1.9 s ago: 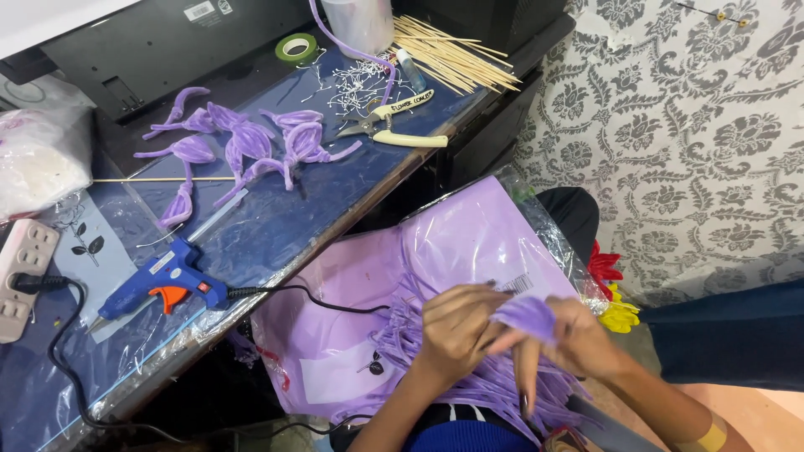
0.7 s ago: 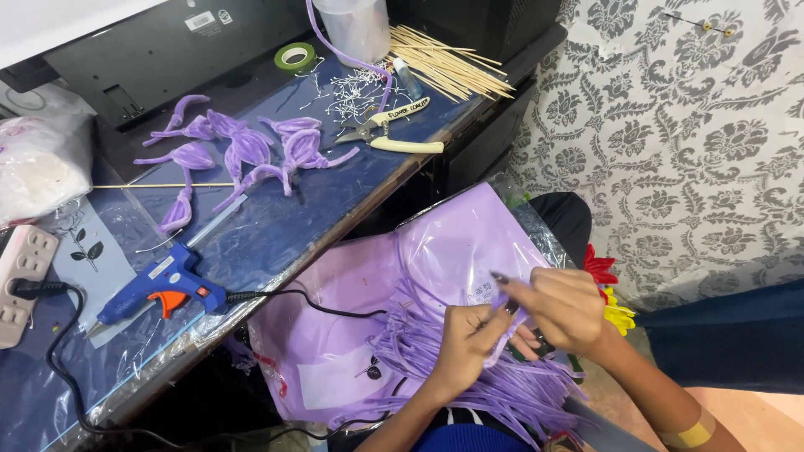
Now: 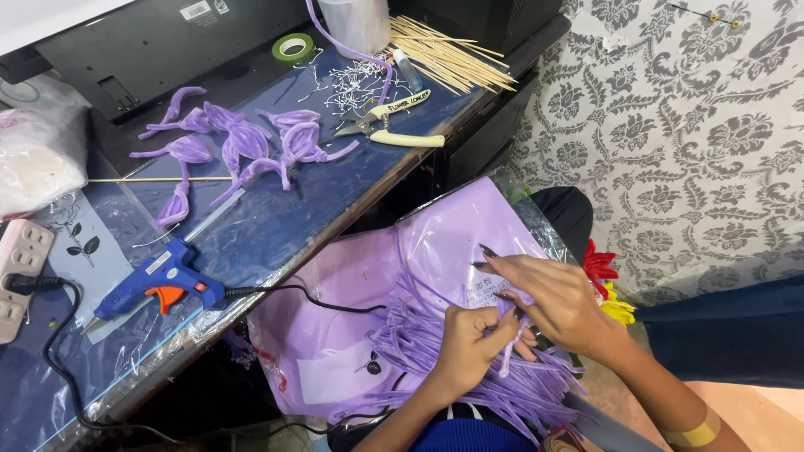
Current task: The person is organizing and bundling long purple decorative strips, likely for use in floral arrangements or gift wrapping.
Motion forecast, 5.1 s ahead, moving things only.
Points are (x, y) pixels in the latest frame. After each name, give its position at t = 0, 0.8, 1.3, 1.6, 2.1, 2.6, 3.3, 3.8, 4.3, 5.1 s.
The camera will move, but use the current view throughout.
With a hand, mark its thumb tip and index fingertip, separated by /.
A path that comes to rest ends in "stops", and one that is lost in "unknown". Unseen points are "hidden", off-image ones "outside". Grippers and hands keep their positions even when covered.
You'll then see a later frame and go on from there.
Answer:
purple pipe-cleaner petal: (516, 304) (444, 254) (130, 139) (108, 145) stops
small bunch of purple pipe cleaners: hidden hidden hidden hidden (449, 321) (469, 232) (468, 298) (479, 297) (407, 326) (454, 321)
left hand: (522, 313)/(534, 335) (437, 270)/(447, 269) (295, 195)/(232, 167) (381, 221)/(377, 210) (393, 227)/(395, 226) (394, 236)/(396, 220) (443, 244)/(442, 223) (461, 253)/(475, 242) (365, 268)/(388, 271) (411, 224)/(423, 227)
right hand: (506, 292)/(493, 263) (558, 225)/(527, 224) (469, 303)/(457, 285) (457, 325)/(449, 315) (470, 323)/(456, 310) (512, 256)/(498, 240) (495, 317)/(482, 316) (493, 320)/(485, 317) (484, 294)/(474, 297) (455, 367)/(454, 355)

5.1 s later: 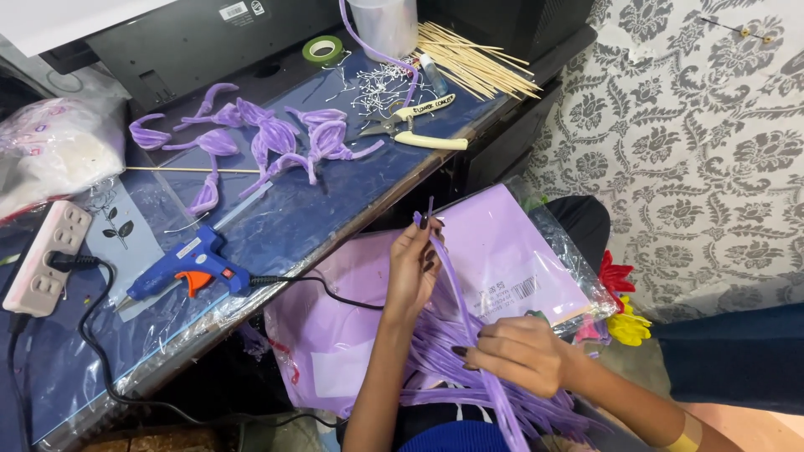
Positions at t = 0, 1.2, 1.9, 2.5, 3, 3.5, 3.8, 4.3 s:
small bunch of purple pipe cleaners: (467, 320) (497, 302) (499, 323) (512, 326) (491, 316) (502, 324) stops
left hand: (428, 223)/(440, 227) (486, 234)/(479, 259) (494, 247)/(492, 245) (500, 253)/(507, 243) (470, 231)/(455, 219) (493, 256)/(504, 247) (487, 258)/(506, 256) (492, 260)/(512, 276)
right hand: (467, 364)/(467, 352) (513, 283)/(511, 292) (528, 282)/(525, 290) (523, 292)/(522, 299) (498, 321)/(498, 327) (517, 278)/(516, 287) (512, 283)/(510, 291) (514, 289)/(513, 294)

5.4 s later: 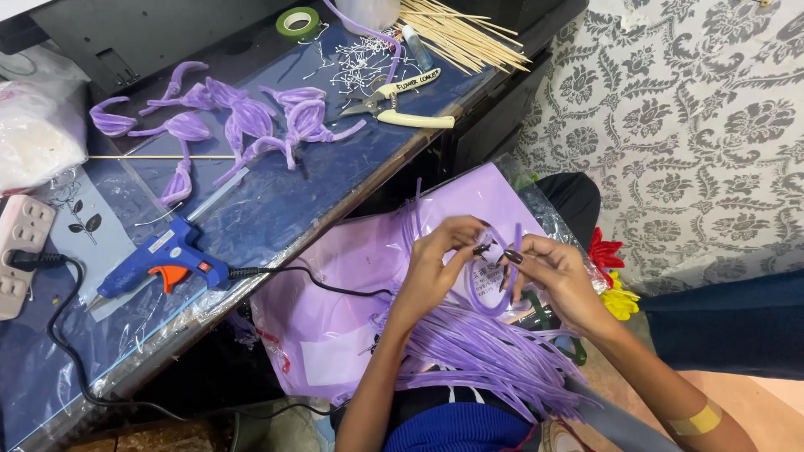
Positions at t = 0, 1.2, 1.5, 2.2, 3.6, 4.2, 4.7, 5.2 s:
small bunch of purple pipe cleaners: (487, 308) (483, 303) (482, 294) (505, 288) (497, 302) (497, 290) (489, 280) (477, 283)
left hand: (473, 246)/(480, 225) (482, 252)/(490, 230) (484, 257)/(491, 236) (489, 269)/(496, 249) (474, 264)/(488, 255) (477, 272)/(491, 263) (477, 278)/(491, 269) (453, 268)/(477, 257)
right hand: (514, 259)/(506, 266) (501, 258)/(495, 263) (499, 256)/(494, 262) (503, 258)/(493, 259) (503, 251)/(493, 241) (494, 246)/(493, 236) (484, 251)/(481, 243) (482, 244)/(477, 235)

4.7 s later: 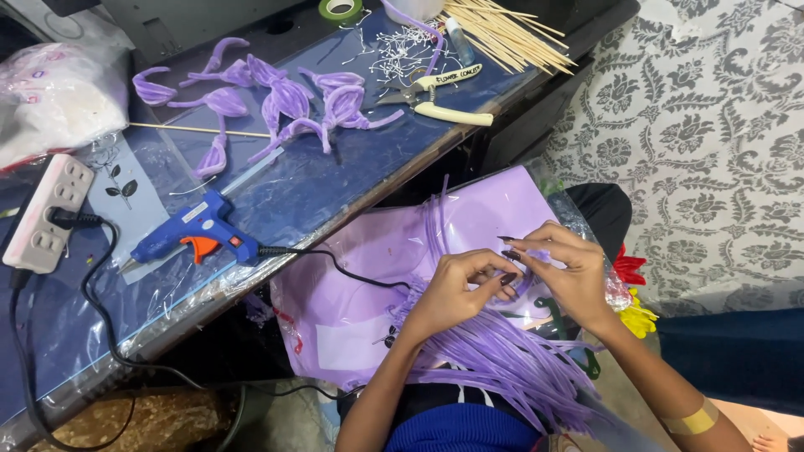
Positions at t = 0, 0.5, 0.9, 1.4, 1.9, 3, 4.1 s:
small bunch of purple pipe cleaners: (515, 282) (503, 284) (490, 299) (492, 319) (503, 328) (513, 328) (474, 261)
left hand: (504, 279)/(519, 272) (480, 267)/(506, 258) (470, 249)/(485, 234) (480, 263)/(493, 252) (490, 277)/(500, 266) (500, 290)/(515, 272) (446, 252)/(458, 224)
right hand: (513, 253)/(510, 245) (511, 246)/(507, 236) (514, 265)/(505, 258) (511, 268)/(510, 261) (507, 277)/(504, 273) (510, 281)/(530, 255) (602, 298)/(595, 350)

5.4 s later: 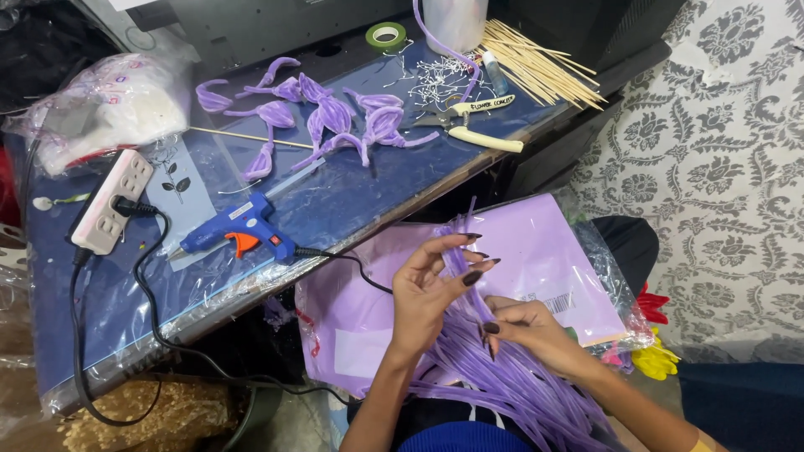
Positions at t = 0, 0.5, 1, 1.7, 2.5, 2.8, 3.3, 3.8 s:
small bunch of purple pipe cleaners: (471, 286) (471, 277) (478, 263) (501, 280) (501, 283) (499, 275) (511, 256) (502, 255)
left hand: (474, 276)/(465, 243) (490, 286)/(473, 240) (491, 273)/(516, 274) (489, 299)/(537, 294) (509, 280)/(536, 286) (505, 286)/(535, 288) (515, 280)/(504, 255) (501, 268)/(483, 243)
right hand: (486, 327)/(487, 349) (495, 314)/(501, 344) (515, 300)/(513, 296) (505, 313)/(496, 307) (502, 314)/(503, 325) (501, 310)/(513, 341) (512, 301)/(507, 318) (507, 302)/(499, 306)

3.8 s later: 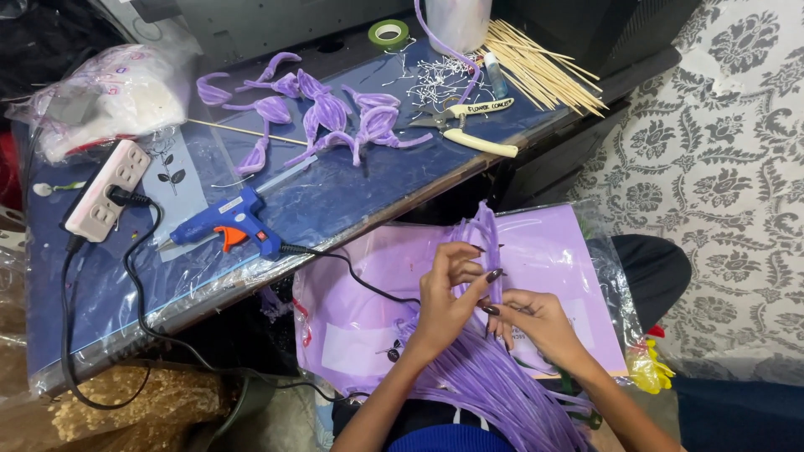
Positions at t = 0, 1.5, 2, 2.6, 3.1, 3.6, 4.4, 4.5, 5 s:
small bunch of purple pipe cleaners: (491, 261) (463, 287) (454, 295) (457, 291) (459, 285) (458, 288) (464, 267) (463, 265) (480, 257)
left hand: (489, 274)/(471, 249) (460, 261)/(471, 248) (447, 264)/(455, 247) (459, 266)/(462, 229) (456, 263)/(429, 249) (453, 262)/(466, 250) (476, 299)/(483, 257) (478, 295)/(481, 257) (474, 283)/(485, 271)
right hand: (494, 309)/(486, 312) (470, 328)/(461, 324) (471, 330)/(459, 325) (466, 328)/(464, 340) (466, 326)/(454, 330) (464, 332)/(452, 340) (480, 321)/(461, 323) (484, 321)/(462, 321) (495, 312)/(481, 299)

